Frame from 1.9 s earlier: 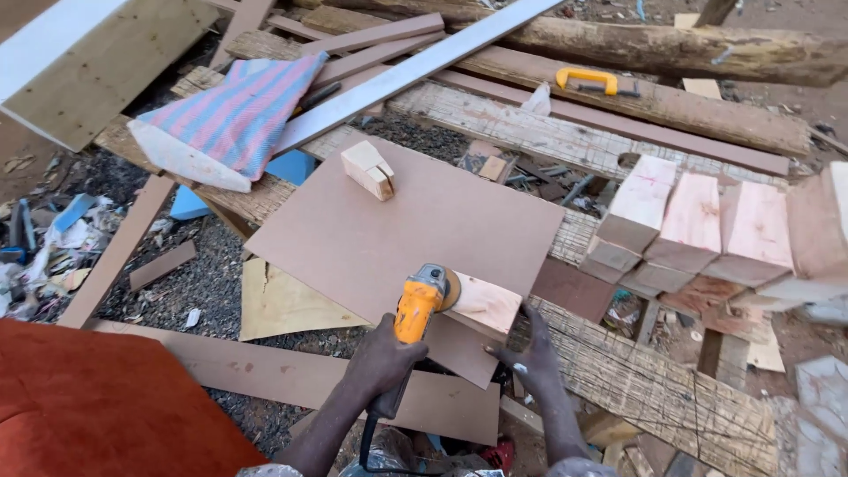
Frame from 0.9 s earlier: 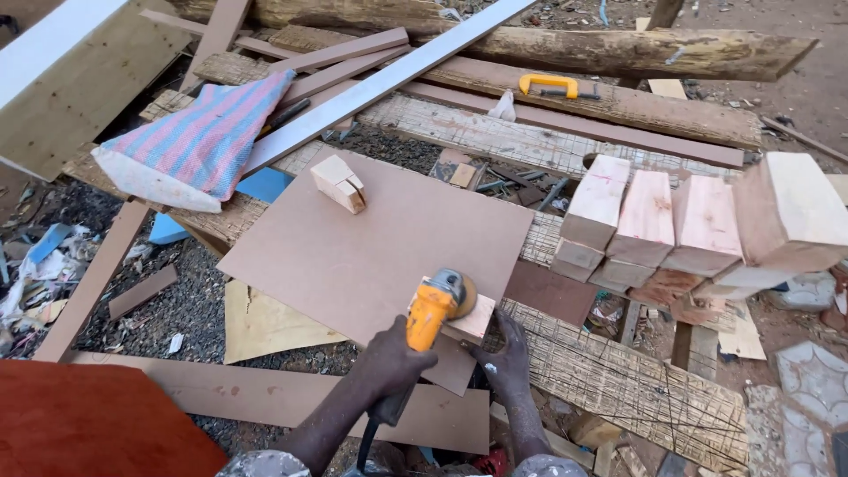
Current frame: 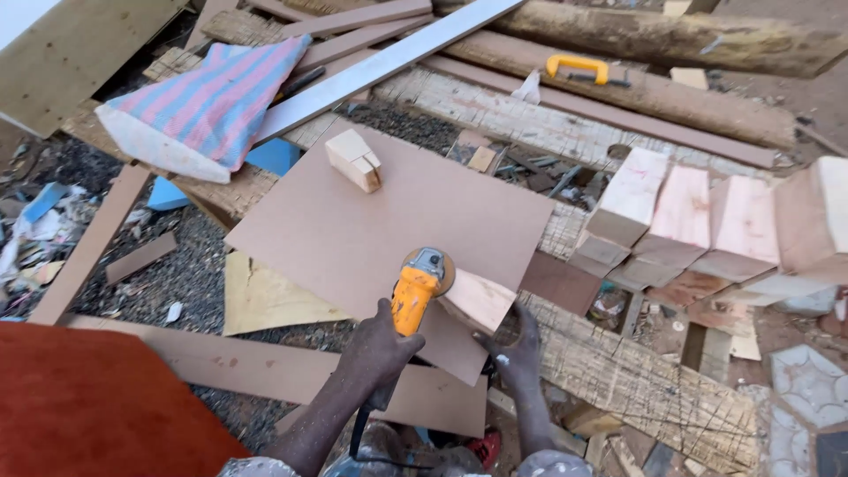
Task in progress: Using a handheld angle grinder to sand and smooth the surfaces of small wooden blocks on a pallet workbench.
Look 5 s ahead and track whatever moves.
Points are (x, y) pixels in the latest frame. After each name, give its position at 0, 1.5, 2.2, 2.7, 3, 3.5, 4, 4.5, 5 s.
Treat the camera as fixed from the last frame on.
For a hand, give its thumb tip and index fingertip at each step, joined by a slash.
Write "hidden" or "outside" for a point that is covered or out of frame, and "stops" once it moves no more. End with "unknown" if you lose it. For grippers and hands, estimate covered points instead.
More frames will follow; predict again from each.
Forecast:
orange angle grinder: (411, 299) (377, 303) (470, 317) (428, 301) (378, 289) (452, 309) (332, 288) (420, 312) (457, 310)
left hand: (421, 339)/(394, 320) (393, 340)/(366, 329) (475, 360)/(451, 330) (438, 335)/(412, 320) (395, 318)/(370, 310) (459, 348)/(437, 326) (352, 314)/(338, 312) (427, 350)/(407, 330) (461, 348)/(438, 329)
right hand: (473, 332)/(511, 298) (487, 322)/(507, 299) (488, 319)/(500, 305) (491, 319)/(506, 300) (489, 317)/(508, 297) (487, 320)/(499, 303) (492, 311)/(507, 311) (488, 316)/(510, 292) (492, 310)/(511, 287)

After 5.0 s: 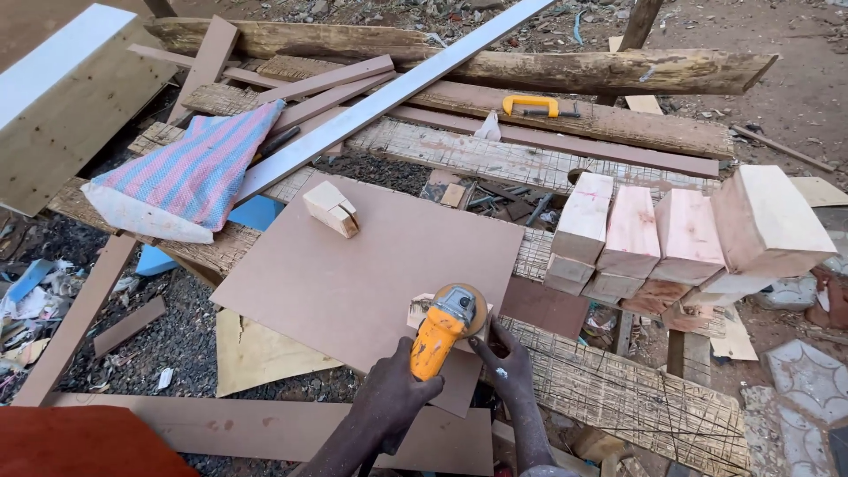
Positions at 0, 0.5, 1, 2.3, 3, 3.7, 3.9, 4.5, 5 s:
orange angle grinder: (435, 343) (357, 333) (436, 346) (397, 333) (408, 314) (439, 321) (432, 316) (311, 327) (370, 328)
left hand: (441, 381)/(419, 364) (373, 362)/(349, 356) (441, 387)/(418, 366) (406, 370)/(387, 355) (417, 346)/(397, 337) (445, 361)/(423, 346) (443, 350)/(415, 330) (328, 352)/(317, 353) (382, 364)/(363, 351)

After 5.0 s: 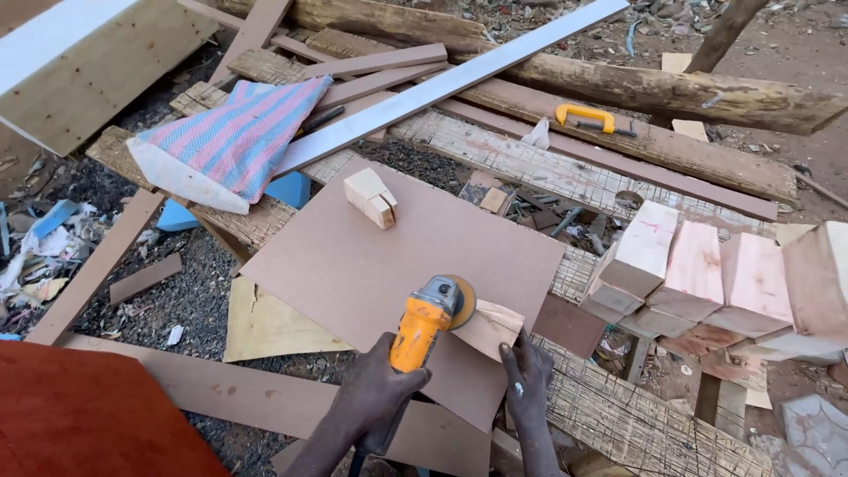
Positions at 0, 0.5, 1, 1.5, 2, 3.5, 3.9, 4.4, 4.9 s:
orange angle grinder: (416, 334) (488, 341) (395, 311) (461, 336) (340, 339) (353, 344) (391, 331) (346, 371) (388, 324)
tapered wooden block with dark knots: (485, 327) (473, 317) (483, 321) (490, 329) (466, 330) (457, 348) (454, 346) (452, 344) (457, 326)
left hand: (427, 374)/(405, 355) (489, 383)/(471, 357) (411, 340)/(384, 333) (469, 375)/(445, 353) (356, 367)/(336, 367) (362, 377)/(353, 369) (400, 363)/(381, 351) (357, 402)/(340, 382) (396, 357)/(386, 347)
right hand: (505, 346)/(517, 326) (510, 347)/(510, 333) (511, 346)/(525, 325) (508, 350)/(524, 327) (466, 369)/(528, 322) (463, 345)/(467, 325) (460, 381)/(479, 333) (467, 362)/(475, 315) (462, 362)/(484, 316)

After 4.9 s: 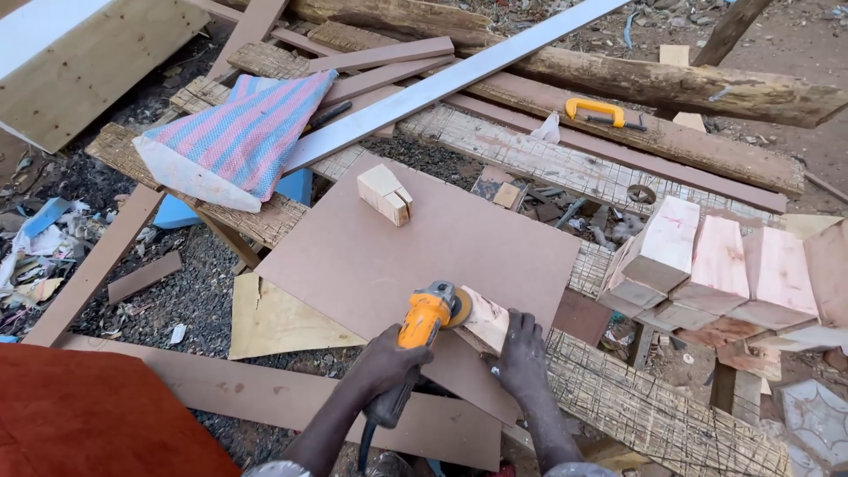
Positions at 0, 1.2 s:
orange angle grinder: (420, 323) (396, 361)
left hand: (431, 356)/(417, 345) (408, 393)/(389, 385)

